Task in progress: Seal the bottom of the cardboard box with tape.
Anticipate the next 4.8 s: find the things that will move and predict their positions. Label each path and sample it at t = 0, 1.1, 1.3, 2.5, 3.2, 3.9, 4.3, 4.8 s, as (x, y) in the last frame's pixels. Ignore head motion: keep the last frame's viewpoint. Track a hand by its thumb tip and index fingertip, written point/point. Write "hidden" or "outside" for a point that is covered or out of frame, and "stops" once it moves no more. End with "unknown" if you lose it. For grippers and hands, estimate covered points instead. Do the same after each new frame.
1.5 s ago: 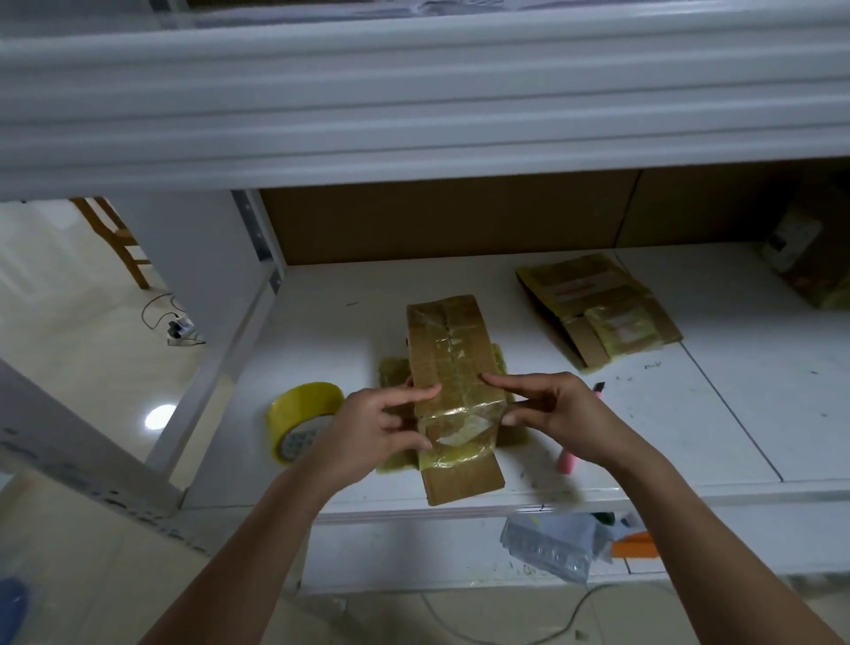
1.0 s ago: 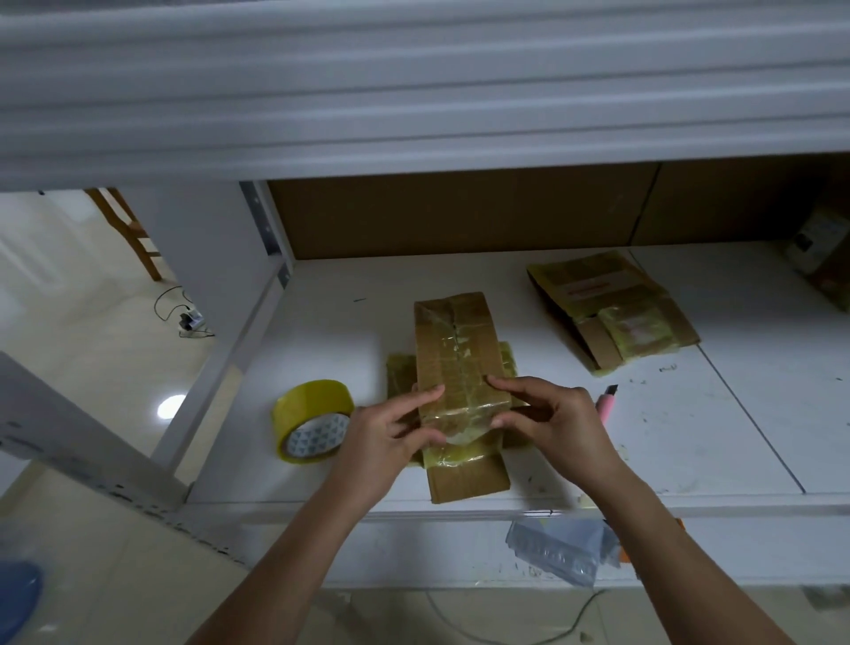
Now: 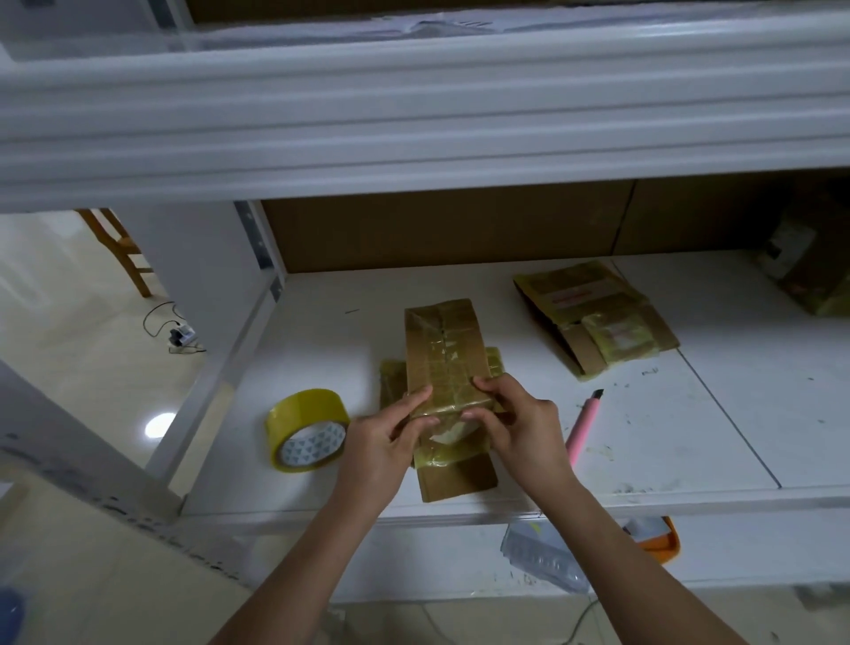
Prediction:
brown cardboard box with white label: (448, 388) (448, 380) (459, 374) (474, 384) (468, 379) stops
yellow tape roll: (308, 430) (308, 430) (308, 430) (308, 430) (273, 443) (263, 449) (260, 455) (236, 417)
left hand: (429, 416)/(427, 382) (391, 343)/(388, 291) (409, 359)/(420, 327) (464, 407)/(470, 373) (277, 426)/(281, 409) (255, 441)/(259, 421) (253, 448)/(257, 432) (206, 415)/(231, 418)
right hand: (464, 408)/(477, 384) (525, 361)/(533, 360) (514, 359)/(540, 324) (512, 384)/(500, 377) (382, 419)/(348, 401) (337, 429)/(316, 443) (343, 431)/(328, 441) (334, 375)/(328, 383)

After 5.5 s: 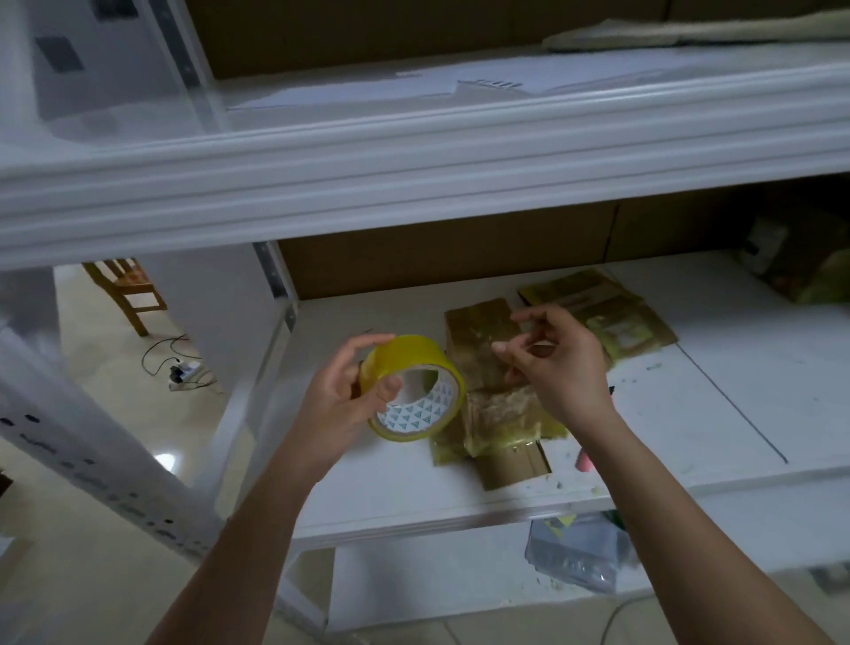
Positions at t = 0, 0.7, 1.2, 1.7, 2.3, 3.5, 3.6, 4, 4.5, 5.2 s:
brown cardboard box with white label: (490, 386) (490, 386) (490, 386) (490, 386) (489, 372) (477, 372) (484, 368) stops
yellow tape roll: (412, 387) (431, 409) (442, 422) (451, 433) (441, 436) (429, 466) (431, 469) (436, 468) (434, 470) (412, 461)
pink utility knife: (584, 459) (584, 459) (584, 459) (584, 459) (584, 459) (584, 459) (584, 459) (588, 443) (596, 436) (519, 413)
left hand: (412, 379)/(401, 339) (457, 409)/(463, 375) unknown
right hand: (497, 344)/(513, 319) (561, 351)/(577, 334) (548, 378)/(552, 370) (550, 385)/(541, 355) (502, 362)/(518, 335) (470, 385)/(494, 339) (529, 374)/(532, 337) (606, 454)/(599, 424) (606, 433)/(607, 419) (478, 395)/(492, 407)

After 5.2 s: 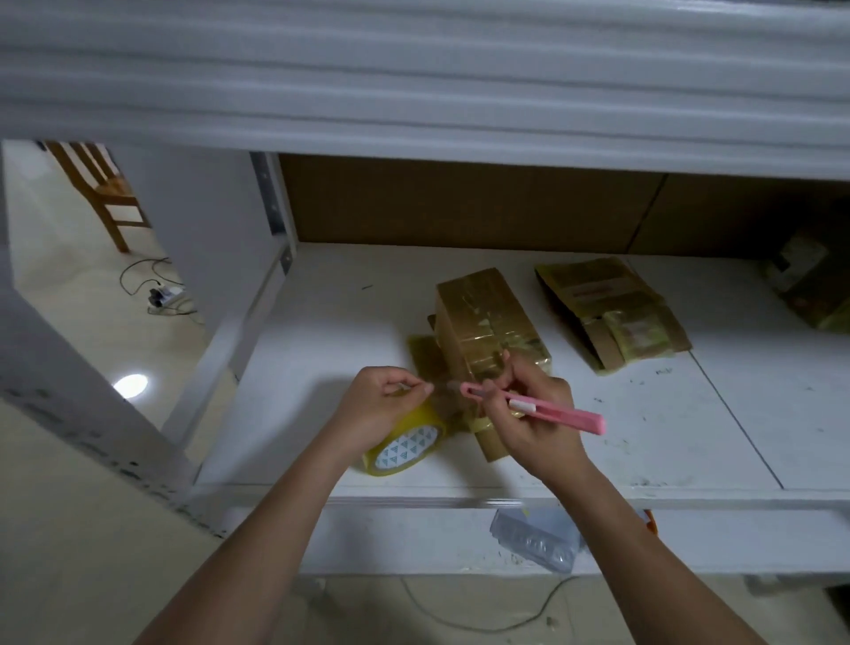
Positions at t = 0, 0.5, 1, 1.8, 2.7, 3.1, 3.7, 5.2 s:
brown cardboard box with white label: (487, 339) (487, 339) (487, 339) (487, 339) (487, 339) (487, 339) (487, 339) (484, 365)
yellow tape roll: (404, 439) (406, 441) (386, 441) (374, 443) (295, 430) (288, 427) (289, 412) (289, 412)
pink utility knife: (531, 407) (508, 438) (550, 418) (617, 417) stops
left hand: (433, 384)/(431, 392) (437, 386)/(437, 392) (434, 392)/(432, 396) (413, 395)/(417, 401) (318, 434)/(306, 387) (331, 401)/(314, 367) (420, 367)/(426, 377) (488, 392)/(497, 358)
right hand: (486, 379)/(499, 395) (469, 412)/(470, 413) (499, 396)/(518, 412) (513, 446)/(503, 445) (356, 396)/(370, 420) (353, 409)/(358, 417) (533, 339)/(532, 316) (519, 386)/(515, 354)

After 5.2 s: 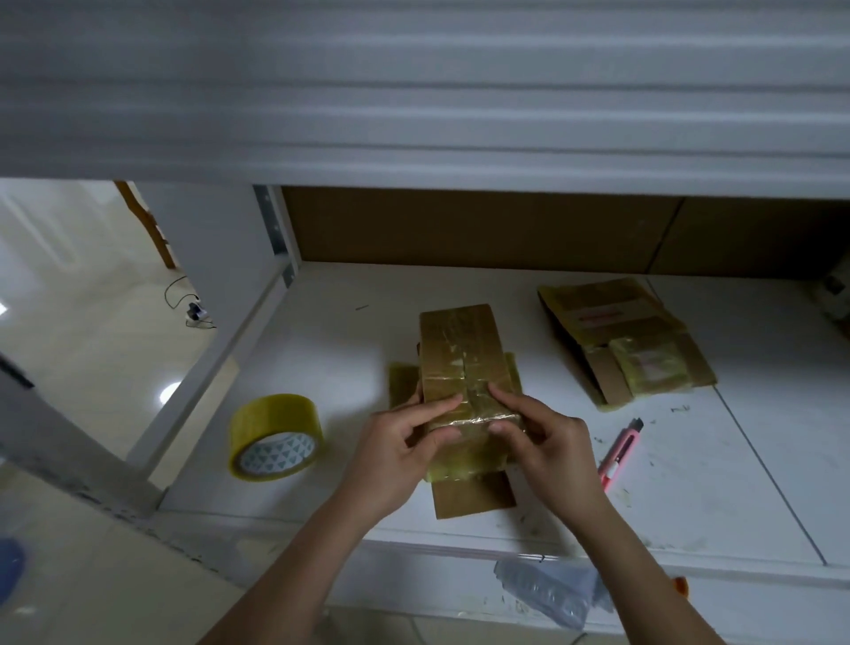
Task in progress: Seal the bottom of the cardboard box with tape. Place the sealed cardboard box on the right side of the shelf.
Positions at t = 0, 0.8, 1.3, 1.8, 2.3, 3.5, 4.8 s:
brown cardboard box with white label: (464, 396) (462, 394) (462, 393) (460, 391) (458, 386) (467, 369) (463, 348)
left hand: (458, 429)/(467, 392) (443, 435)/(452, 402) (450, 436)/(450, 399) (443, 418)/(449, 396) (441, 413)/(447, 392) (433, 337)/(445, 319) (464, 411)/(465, 382)
right hand: (493, 424)/(493, 387) (497, 433)/(490, 394) (486, 430)/(491, 393) (475, 408)/(486, 395) (462, 401)/(482, 390) (497, 319)/(494, 307) (538, 400)/(518, 376)

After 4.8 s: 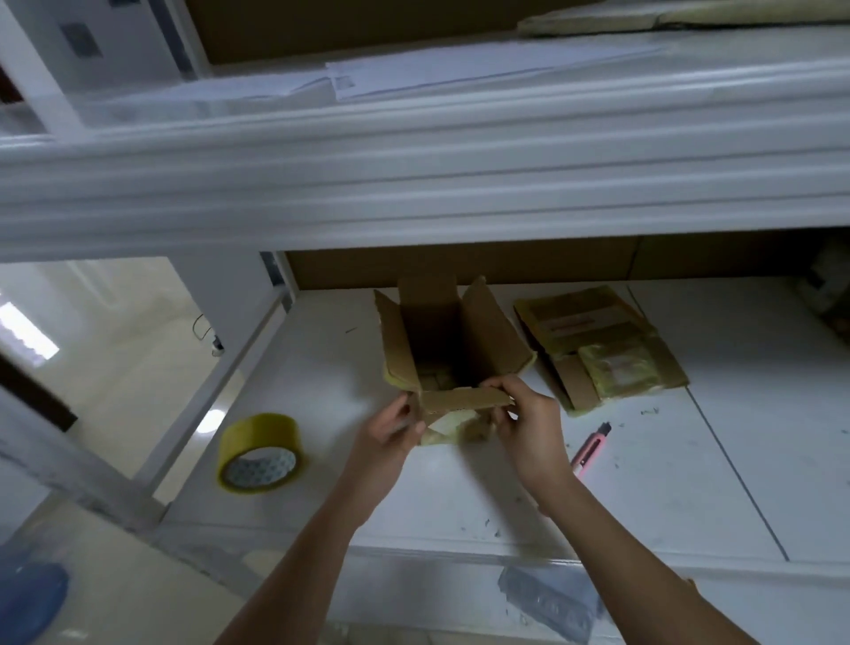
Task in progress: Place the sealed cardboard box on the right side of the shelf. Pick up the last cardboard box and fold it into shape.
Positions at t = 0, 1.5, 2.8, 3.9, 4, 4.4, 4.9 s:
brown cardboard box with white label: (449, 362) outside outside stops
cardboard box with orange and white tape: (600, 346) (600, 346) (600, 346) (563, 347) (540, 345) (436, 354) (405, 381)
left hand: (427, 420)/(427, 393) outside (803, 433)/(789, 361) (529, 386)/(519, 349) (506, 389)/(491, 355) (362, 329)/(342, 293) (335, 363)/(324, 333)
right hand: (499, 407)/(477, 386) outside outside (623, 358)/(621, 346) (604, 349)/(597, 337) (494, 351)/(472, 340) (436, 399)/(487, 346)

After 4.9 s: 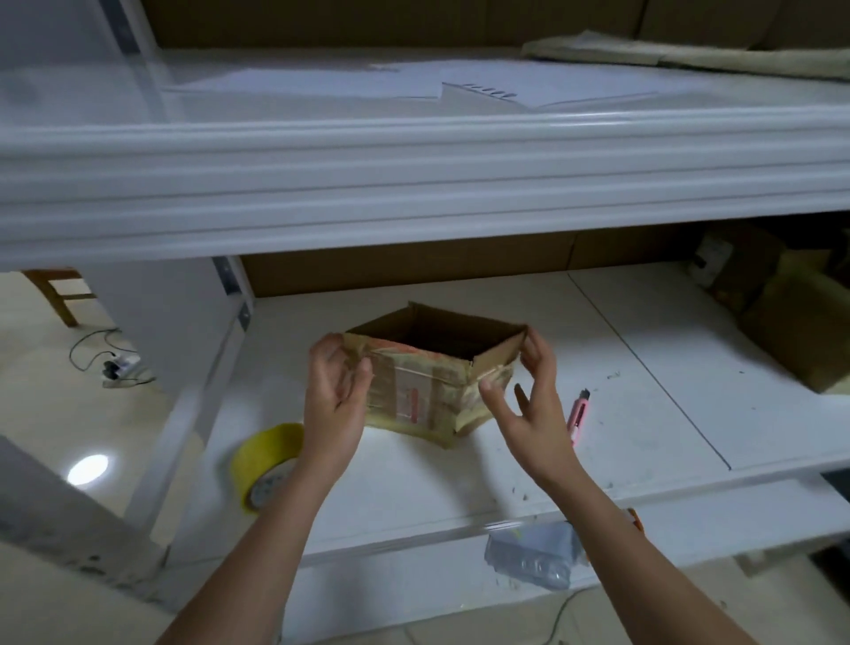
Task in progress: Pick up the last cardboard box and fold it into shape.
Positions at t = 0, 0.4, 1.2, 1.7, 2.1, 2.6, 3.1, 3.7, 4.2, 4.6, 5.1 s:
cardboard box with orange and white tape: (432, 372) (444, 379) (439, 397) (439, 396) (451, 438) (453, 440) (458, 432) (461, 430) (472, 422) (474, 420) (467, 421)
left hand: (367, 363)/(355, 334) (402, 362)/(398, 339) (404, 377)/(379, 308) (399, 383)/(401, 355) (411, 411)/(412, 388) (405, 399)/(377, 372) (413, 395)/(392, 378) (413, 400)/(399, 384) (416, 389)/(413, 375) (417, 383)/(417, 387) (302, 402)/(300, 386)
right hand: (480, 382)/(517, 329) (488, 374)/(486, 330) (481, 375)/(487, 323) (493, 377)/(488, 358) (501, 396)/(498, 389) (499, 378)/(504, 380) (501, 375)/(501, 387) (507, 379)/(503, 385) (524, 367)/(509, 384) (525, 358)/(534, 345) (483, 343)/(478, 310)

